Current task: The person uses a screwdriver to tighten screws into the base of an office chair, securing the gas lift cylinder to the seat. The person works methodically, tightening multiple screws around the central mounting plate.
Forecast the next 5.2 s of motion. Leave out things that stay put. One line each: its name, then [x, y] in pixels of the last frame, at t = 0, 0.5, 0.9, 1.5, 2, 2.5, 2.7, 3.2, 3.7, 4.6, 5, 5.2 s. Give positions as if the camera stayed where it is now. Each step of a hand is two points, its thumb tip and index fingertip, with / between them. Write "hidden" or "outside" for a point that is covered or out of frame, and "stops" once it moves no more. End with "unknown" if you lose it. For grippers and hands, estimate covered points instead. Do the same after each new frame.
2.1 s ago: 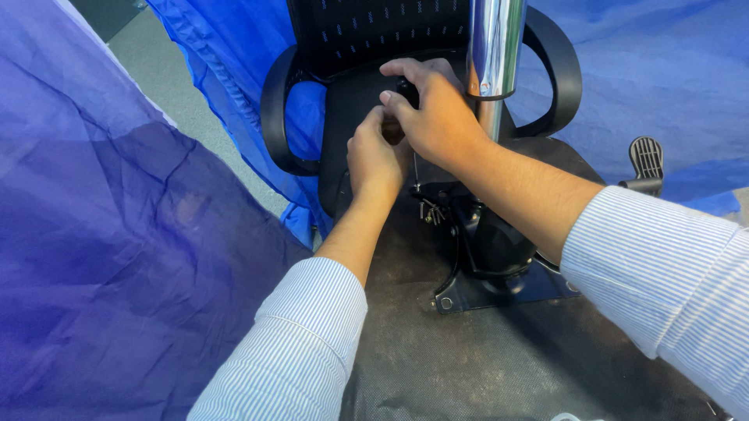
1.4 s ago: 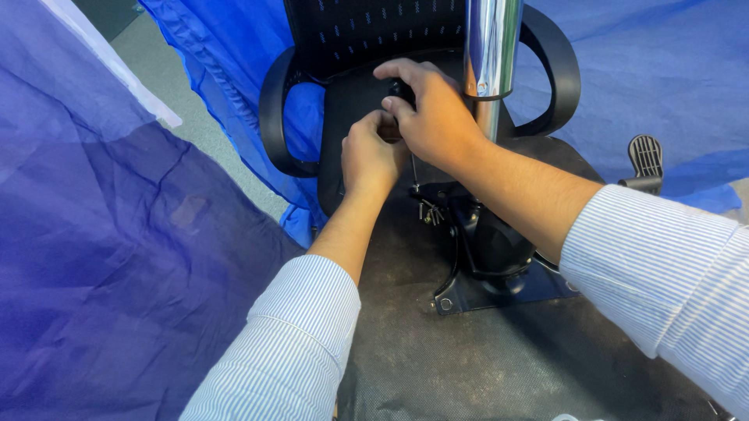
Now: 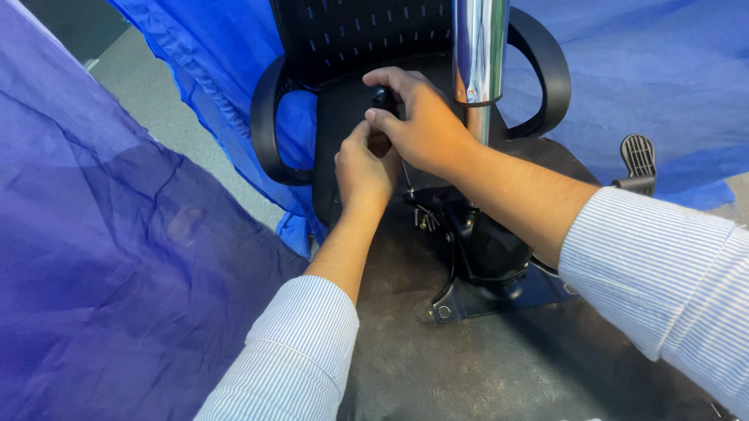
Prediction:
left hand: [400, 139]/[390, 130] [397, 137]/[392, 127] [404, 148]/[396, 137] [411, 165]/[390, 144] [407, 194]/[408, 193] [417, 191]/[400, 193] [410, 184]/[395, 187] [402, 200]/[400, 204] [427, 223]/[417, 223] [426, 231]/[423, 209] [418, 227]/[418, 209] [419, 225]/[418, 208]
right hand: [374, 117]/[373, 81] [377, 114]/[368, 85] [380, 110]/[372, 83] [382, 109]/[372, 77] [372, 119]/[364, 93] [368, 115]/[365, 92] [369, 103]/[362, 79] stops

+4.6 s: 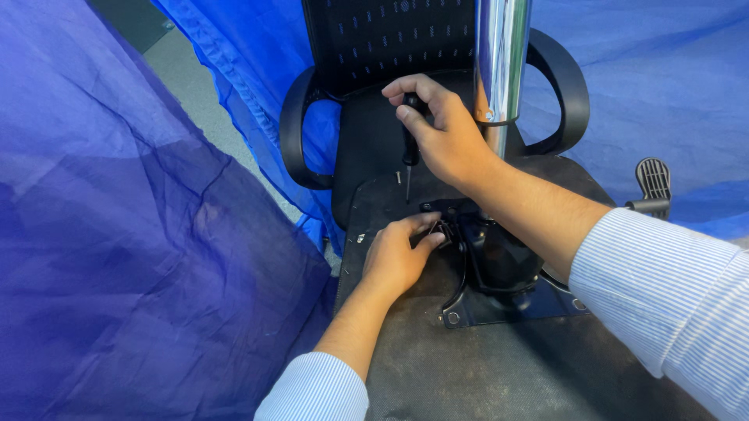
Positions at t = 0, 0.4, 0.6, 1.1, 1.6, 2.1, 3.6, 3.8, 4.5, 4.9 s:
black-handled screwdriver: [411, 143] [410, 143] [404, 145] [405, 146] [405, 146] [405, 147] [374, 166] [365, 160] [367, 165] [371, 159]
left hand: [441, 238]/[438, 217] [433, 234]/[433, 217] [434, 232]/[433, 215] [435, 231]/[433, 214] [427, 233]/[423, 214] [434, 227]/[432, 214] [346, 240]/[343, 209] [347, 241]/[344, 212] [356, 225]/[351, 210] [363, 224]/[355, 206]
right hand: [397, 112]/[386, 94] [397, 112]/[386, 93] [395, 112]/[386, 92] [395, 112]/[386, 93] [396, 112]/[387, 93] [394, 110]/[386, 94] [363, 138]/[364, 121] [354, 134]/[351, 115] [353, 139]/[346, 119] [356, 135]/[352, 112]

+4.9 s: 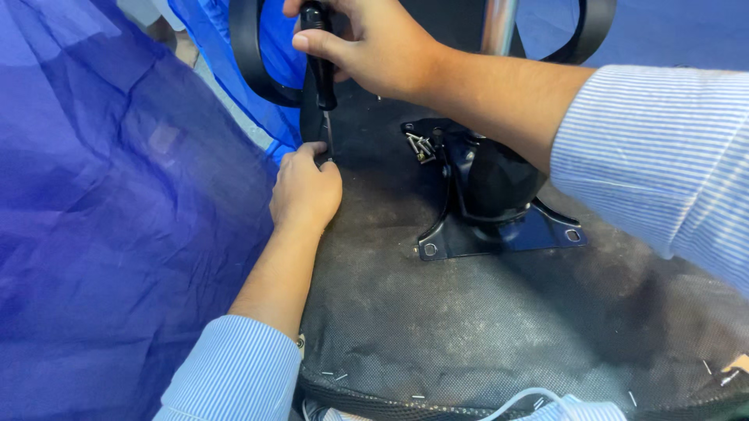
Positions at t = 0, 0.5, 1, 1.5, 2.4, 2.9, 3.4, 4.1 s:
black-handled screwdriver: [323, 78] [327, 78] [329, 78] [334, 71] [335, 86] [333, 83] [419, 36] [628, 107]
left hand: [327, 163]/[319, 145] [320, 174]/[335, 149] [326, 173]/[336, 153] [325, 174]/[338, 154] [319, 166]/[319, 148] [327, 170]/[312, 152] [352, 182]/[372, 144] [484, 63]/[445, 32]
right hand: [300, 44]/[293, 15] [297, 45]/[290, 17] [295, 40]/[291, 12] [304, 32]/[301, 8] [310, 39]/[306, 13] [306, 48]/[298, 23] outside [656, 72]/[707, 1]

